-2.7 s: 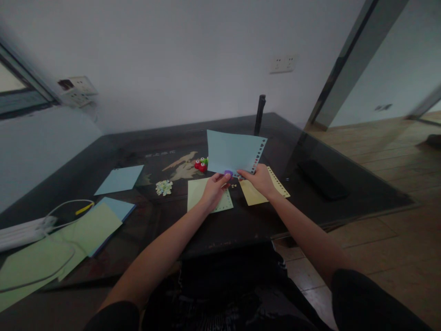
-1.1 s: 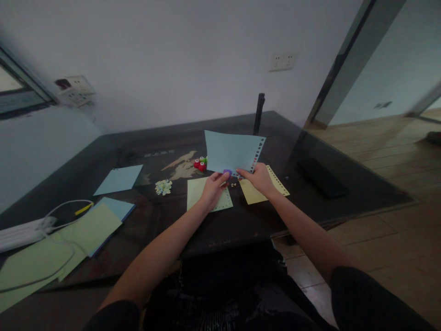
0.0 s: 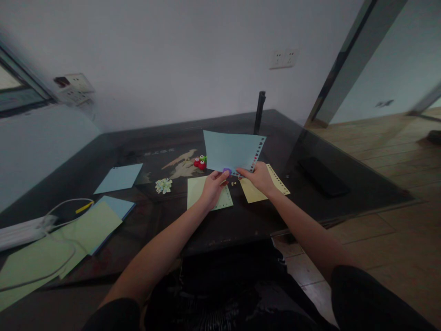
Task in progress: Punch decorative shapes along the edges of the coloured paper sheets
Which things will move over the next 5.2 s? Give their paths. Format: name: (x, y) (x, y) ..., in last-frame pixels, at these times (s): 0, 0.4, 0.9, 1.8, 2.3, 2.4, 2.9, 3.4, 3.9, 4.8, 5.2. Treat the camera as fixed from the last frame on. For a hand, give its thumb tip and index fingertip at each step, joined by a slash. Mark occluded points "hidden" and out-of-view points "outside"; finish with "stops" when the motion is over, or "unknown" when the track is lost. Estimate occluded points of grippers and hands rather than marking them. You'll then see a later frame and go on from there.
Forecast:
light blue punched paper sheet: (233, 153) (232, 153) (233, 153) (234, 152) (236, 156) (236, 150) (237, 148) (239, 150) (246, 144) (237, 149) (237, 149)
purple craft punch: (227, 172) (227, 172) (226, 172) (227, 172) (228, 170) (228, 171) (228, 171) (230, 173) (233, 181) (226, 178) (224, 178)
left hand: (229, 172)/(227, 173) (229, 172)/(228, 173) (229, 172)/(227, 174) (229, 171)/(228, 172) (230, 172)/(230, 171) (229, 171)/(230, 172) (230, 172)/(230, 171) (232, 173)/(234, 173) (237, 183)/(236, 172) (223, 171)/(233, 176) (223, 171)/(230, 177)
right hand: (237, 170)/(238, 171) (237, 170)/(239, 172) (237, 170)/(239, 172) (237, 169)/(239, 172) (238, 169)/(238, 169) (238, 169)/(239, 169) (238, 168)/(239, 164) (239, 168)/(240, 164) (244, 164)/(245, 158) (241, 162)/(239, 163) (242, 162)/(239, 162)

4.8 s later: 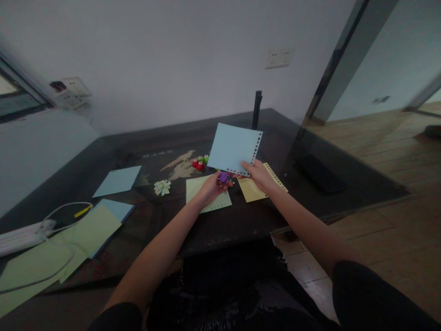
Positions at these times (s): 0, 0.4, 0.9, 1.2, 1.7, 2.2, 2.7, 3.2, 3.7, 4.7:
light blue punched paper sheet: (235, 149) (235, 149) (242, 144) (243, 142) (279, 124) (284, 146) (286, 148) (262, 161) (262, 170) (260, 180)
purple craft punch: (225, 177) (223, 177) (222, 173) (221, 172) (227, 171) (240, 158) (244, 158) hidden hidden (244, 159)
left hand: (222, 171)/(231, 176) (221, 171)/(228, 177) (222, 168)/(227, 172) (223, 168)/(225, 172) (231, 175)/(231, 168) (243, 162)/(242, 158) (245, 159)/(245, 156) (242, 171)/(237, 164) (246, 180)/(243, 178) (249, 191)/(251, 188)
right hand: (239, 161)/(237, 162) (239, 162)/(237, 162) (245, 158)/(243, 157) (247, 156)/(248, 157) (279, 145)/(282, 143) (286, 162)/(286, 158) (286, 163)/(285, 161) (272, 171)/(272, 167) (274, 174)/(278, 163) (274, 184)/(272, 179)

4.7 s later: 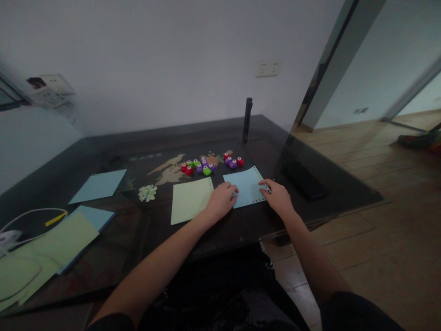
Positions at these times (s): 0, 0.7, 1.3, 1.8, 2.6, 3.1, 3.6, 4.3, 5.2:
light green punched paper sheet: (193, 200) (193, 200) (193, 200) (193, 200) (193, 200) (193, 200) (193, 200) (193, 196) (196, 176)
left hand: (236, 197)/(239, 194) (244, 206)/(249, 200) (245, 206)/(249, 201) (247, 205)/(250, 198) (186, 187)/(188, 180) (192, 194)/(190, 181) (192, 194)/(189, 182) (187, 186)/(179, 170) (195, 194)/(197, 193)
right hand: (262, 189)/(260, 185) (263, 189)/(260, 185) (263, 189)/(261, 185) (264, 188)/(261, 186) (206, 178)/(204, 177) (203, 189)/(202, 182) (204, 188)/(202, 178) (204, 182)/(207, 183) (209, 160)/(213, 163)

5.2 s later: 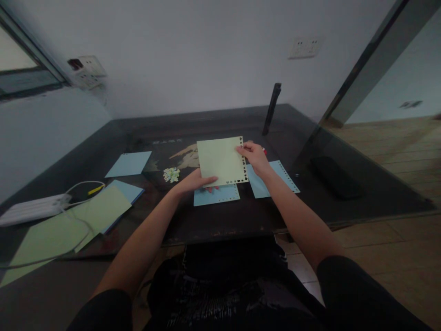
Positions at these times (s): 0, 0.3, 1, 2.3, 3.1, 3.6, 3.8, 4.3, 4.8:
light green punched paper sheet: (222, 162) (217, 155) (214, 151) (205, 145) (203, 145) (211, 143) (211, 145) (215, 144) (218, 145)
purple craft punch: hidden hidden hidden (236, 159) (243, 150) (238, 162) (238, 165) stops
left hand: (218, 180)/(219, 179) (215, 174)/(214, 179) (214, 172)/(212, 180) (212, 167)/(212, 171) (214, 164)/(215, 167) (225, 161)/(226, 163) (225, 165)/(226, 166) (227, 167)/(228, 169) (228, 169)/(229, 170)
right hand: (235, 147)/(237, 151) (234, 148)/(236, 151) (236, 148)/(236, 151) (235, 161)/(233, 156) (236, 152)/(236, 146) (240, 161)/(238, 157) (239, 164)/(238, 162) (237, 167)/(238, 163) (237, 168)/(239, 164)

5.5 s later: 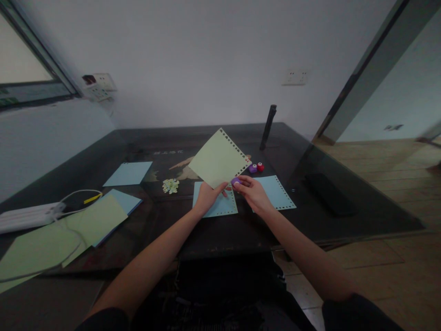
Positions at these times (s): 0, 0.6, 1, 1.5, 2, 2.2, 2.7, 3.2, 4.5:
left hand: (227, 183)/(228, 187) (231, 186)/(231, 189) (231, 186)/(231, 190) (231, 186)/(231, 191) (231, 187)/(232, 192) (231, 187)/(232, 192) (231, 187)/(232, 192) (231, 187)/(232, 192) (233, 188)/(234, 195)

